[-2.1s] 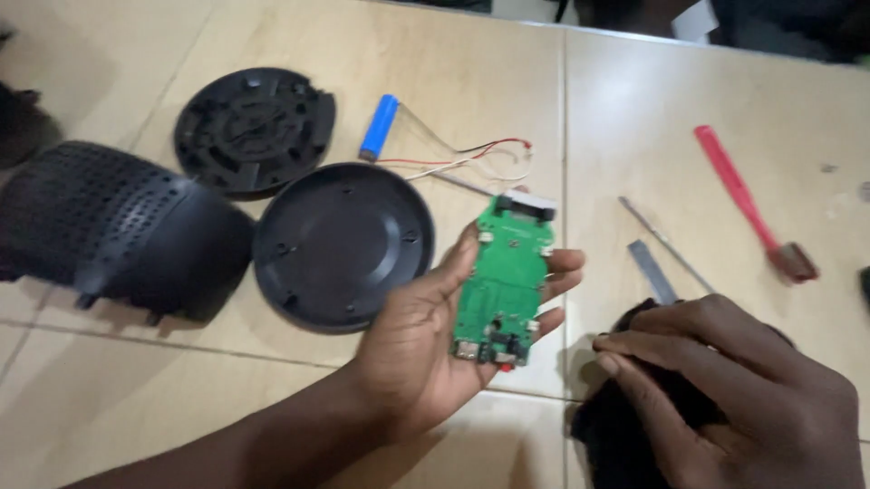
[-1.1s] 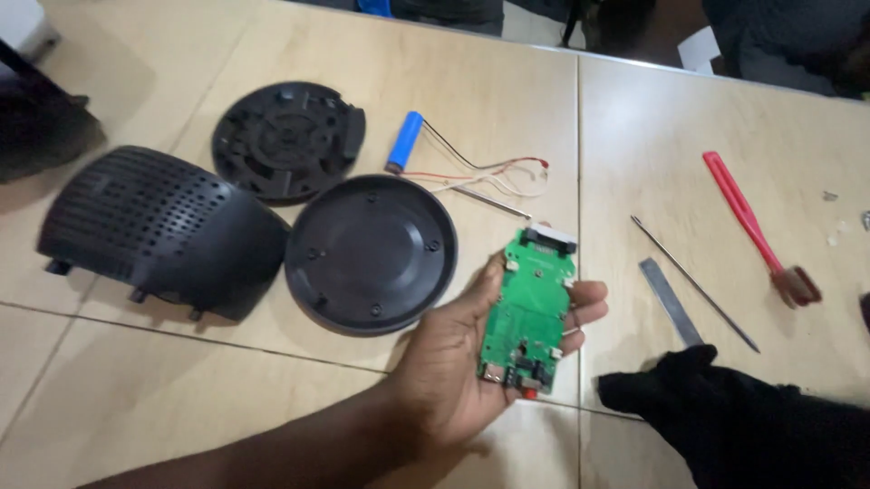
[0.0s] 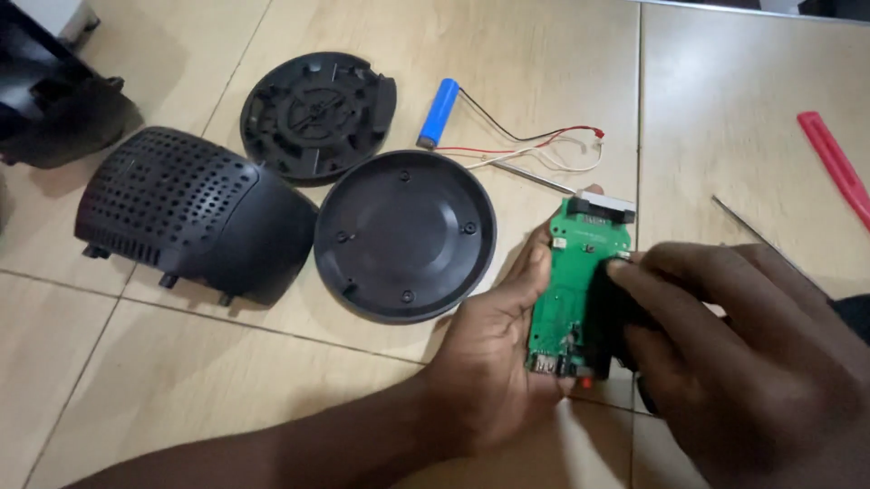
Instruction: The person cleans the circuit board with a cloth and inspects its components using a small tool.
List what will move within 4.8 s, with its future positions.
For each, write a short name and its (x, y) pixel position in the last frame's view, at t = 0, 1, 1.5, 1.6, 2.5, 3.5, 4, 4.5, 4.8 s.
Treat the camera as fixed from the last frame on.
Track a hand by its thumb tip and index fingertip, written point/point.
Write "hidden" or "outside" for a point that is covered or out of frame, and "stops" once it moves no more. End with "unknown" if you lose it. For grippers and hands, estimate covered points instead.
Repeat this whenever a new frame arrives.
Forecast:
green circuit board: (576, 288) (600, 275) (593, 291) (596, 278) (577, 286) (604, 313) (581, 286) (597, 311) (604, 319)
black cloth: (618, 319) (849, 347) (839, 316) (856, 334) outside (693, 291) outside outside outside
red toothbrush: (836, 166) (836, 166) (836, 166) (836, 166) (836, 166) (836, 166) (836, 166) outside outside
left hand: (547, 241)/(589, 214) (564, 247)/(609, 230) (557, 249)/(614, 218) (556, 252)/(622, 235) (540, 248)/(596, 220) (577, 282)/(620, 223) (558, 257)/(581, 186) (594, 284)/(614, 254) (599, 297)/(612, 258)
right hand: (637, 285)/(616, 264) (603, 378)/(559, 323) (635, 334)/(615, 301) (611, 357)/(590, 302) (649, 329)/(627, 294) (672, 281)/(656, 268) unknown

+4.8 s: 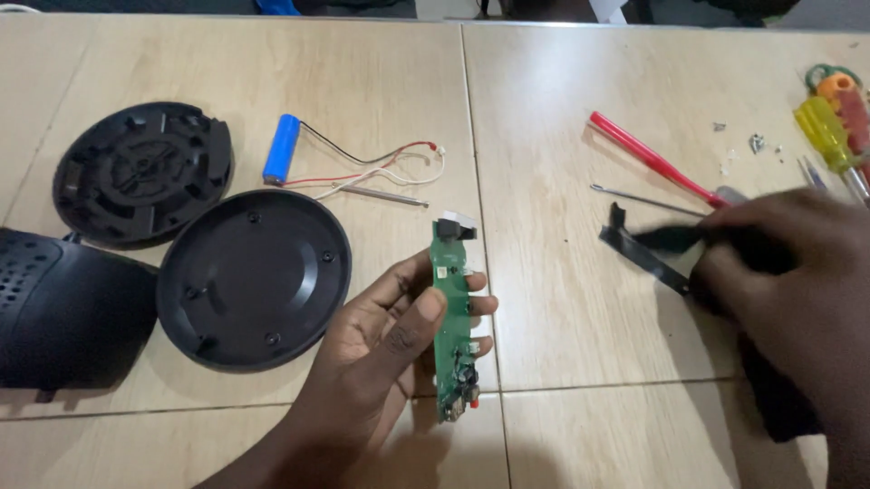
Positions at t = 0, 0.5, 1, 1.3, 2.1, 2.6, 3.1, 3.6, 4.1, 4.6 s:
green circuit board: (454, 315) (477, 341) (509, 352) (503, 348) (522, 349) (492, 333) (478, 341) (481, 351) (459, 364) (439, 340)
black cloth: (768, 319) outside (635, 278) stops
thin metal screwdriver shaft: (650, 201) (650, 201) (650, 201) (622, 199) hidden hidden hidden (600, 394) (545, 402) (526, 366)
red toothbrush: (662, 163) (669, 159) (623, 200) stops
left hand: (434, 298)/(460, 257) (478, 352)/(482, 256) (527, 398)/(503, 283) (530, 392)/(503, 281) (520, 373)/(483, 300) (499, 364)/(452, 291) (469, 351)/(465, 299) (479, 342)/(464, 321) (448, 363)/(489, 309) (421, 400)/(465, 265)
right hand: (717, 242)/(705, 218) (670, 219)/(697, 211) (663, 193)/(649, 193) (641, 212)/(653, 186) (643, 220)/(643, 189) (725, 343)/(685, 237) unknown

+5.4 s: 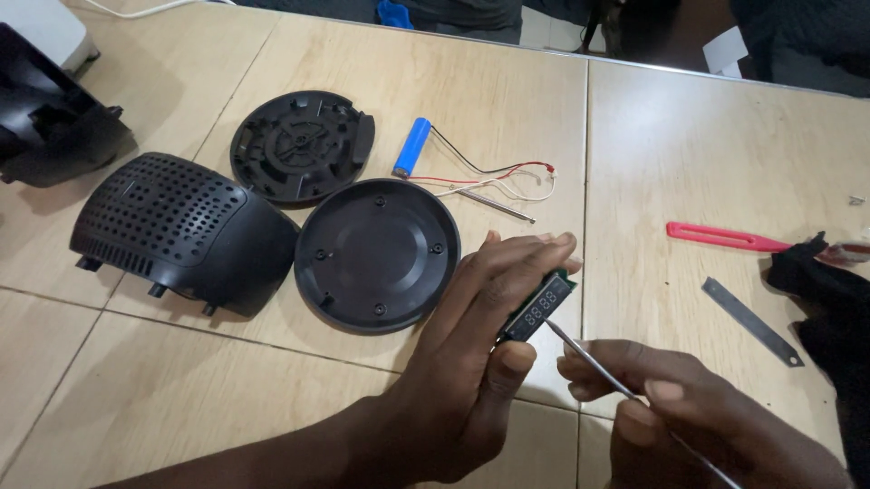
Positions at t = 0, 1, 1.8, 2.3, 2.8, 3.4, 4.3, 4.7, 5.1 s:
green circuit board: (537, 308) (527, 298) (522, 300) (529, 307) (531, 294) (529, 292) (530, 315) (533, 319) (547, 321)
thin metal screwdriver shaft: (632, 397) (531, 348) (532, 358) (579, 322) (575, 319) (556, 334) (542, 358) (563, 348) (584, 337)
left hand: (515, 350)/(565, 253) (497, 336)/(560, 239) (488, 334)/(559, 249) (492, 344)/(564, 250) (500, 333)/(569, 250) (512, 356)/(560, 240) (493, 361)/(572, 251) (503, 361)/(579, 265) (514, 353)/(592, 271)
right hand: (639, 362)/(588, 357) (561, 347)/(543, 342) (575, 361)/(550, 397) (573, 372)/(563, 345) (573, 382)/(572, 425) (569, 372)/(556, 327) (569, 445)/(547, 352) (572, 464)/(557, 342) (605, 386)/(595, 325)

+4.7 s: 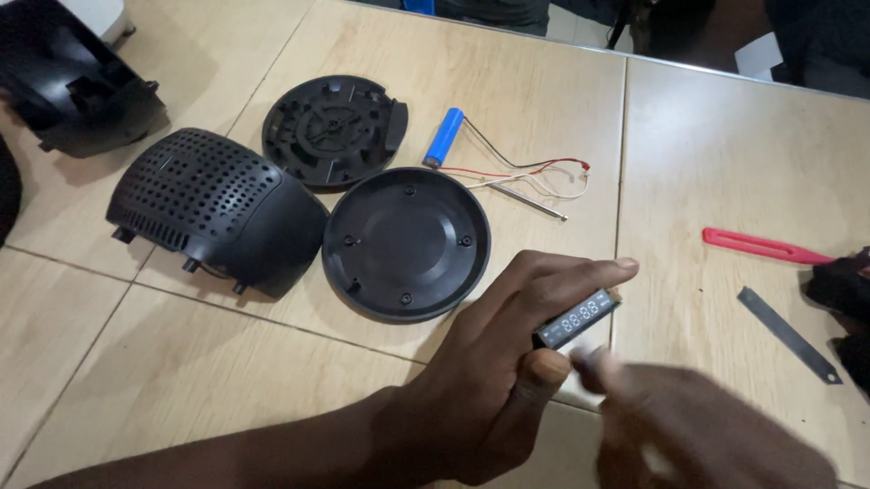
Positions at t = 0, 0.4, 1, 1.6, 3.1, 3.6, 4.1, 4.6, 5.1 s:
green circuit board: (576, 319) (589, 322) (582, 327) (577, 321) (587, 352) (569, 336) (571, 334) (591, 346) (592, 344)
black cloth: (843, 306) (843, 306) (843, 306) (843, 306) (843, 306) (818, 320) (791, 337) (760, 355) (813, 364)
thin metal screwdriver shaft: (591, 350) (614, 341) (576, 372) (637, 362) (792, 385) hidden hidden hidden hidden
left hand: (550, 360)/(623, 266) (560, 352)/(635, 274) (560, 365)/(629, 271) (560, 385)/(621, 266) (556, 390)/(636, 306) (558, 381)/(614, 268) (569, 378)/(610, 259) (608, 400)/(635, 287) (607, 396)/(637, 282)
right hand: (591, 468)/(586, 344) (634, 392)/(628, 329) (586, 457)/(582, 368) (655, 449)/(638, 355) (767, 353)/(732, 299) unknown

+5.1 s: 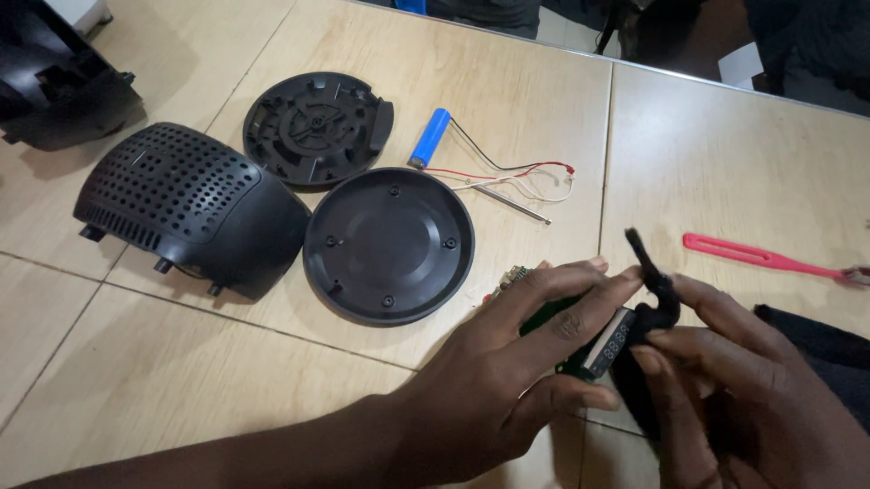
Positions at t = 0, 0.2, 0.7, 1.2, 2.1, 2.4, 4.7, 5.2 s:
green circuit board: (585, 340) (592, 338) (587, 334) (585, 331) (589, 331) (578, 323) (578, 383) (559, 388)
black cloth: (802, 353) (813, 350) (827, 353) (833, 360) outside (846, 385) (831, 353) (831, 353)
thin metal screwdriver shaft: hidden hidden hidden hidden outside hidden (754, 338) (728, 379)
left hand: (600, 391)/(628, 280) (605, 396)/(633, 282) (612, 402)/(639, 278) (615, 392)/(648, 281) (620, 388)/(657, 294) (611, 373)/(645, 284) (560, 314)/(623, 304) (570, 297)/(640, 365)
right hand: (652, 348)/(665, 324) (661, 339)/(667, 340) (649, 346)/(647, 339) (641, 359)/(630, 356) (656, 352)/(652, 343) (622, 383)/(628, 364) (777, 321)/(744, 298) (657, 345)/(625, 318)

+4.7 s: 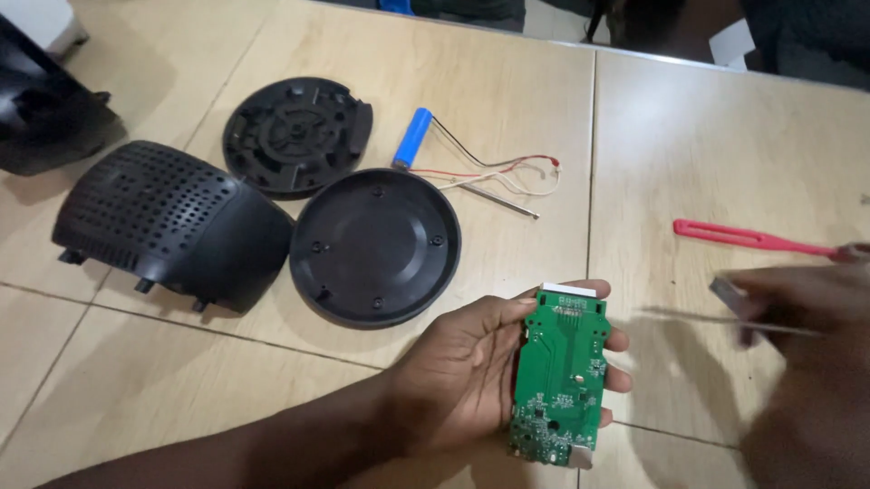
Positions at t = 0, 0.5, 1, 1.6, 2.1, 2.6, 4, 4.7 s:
green circuit board: (560, 376) (540, 382) (573, 325) (521, 275) (508, 275) (509, 266) (515, 261) (518, 260)
thin metal screwdriver shaft: (734, 322) (703, 366) (727, 342) (610, 366) (652, 351) (536, 376) (530, 374) (528, 363)
left hand: (538, 307)/(603, 294) (549, 289)/(621, 355) (479, 224)/(610, 317) (475, 243)/(571, 237) (463, 225)/(565, 242) (460, 228)/(557, 236) (467, 237)/(557, 230) (475, 231)/(562, 228)
right hand: (755, 303)/(724, 281) (632, 334)/(602, 308) (651, 372)/(653, 297) (535, 401)/(571, 321) (640, 404)/(589, 350) (546, 407)/(542, 374) (542, 407)/(517, 381) (541, 398)/(507, 381)

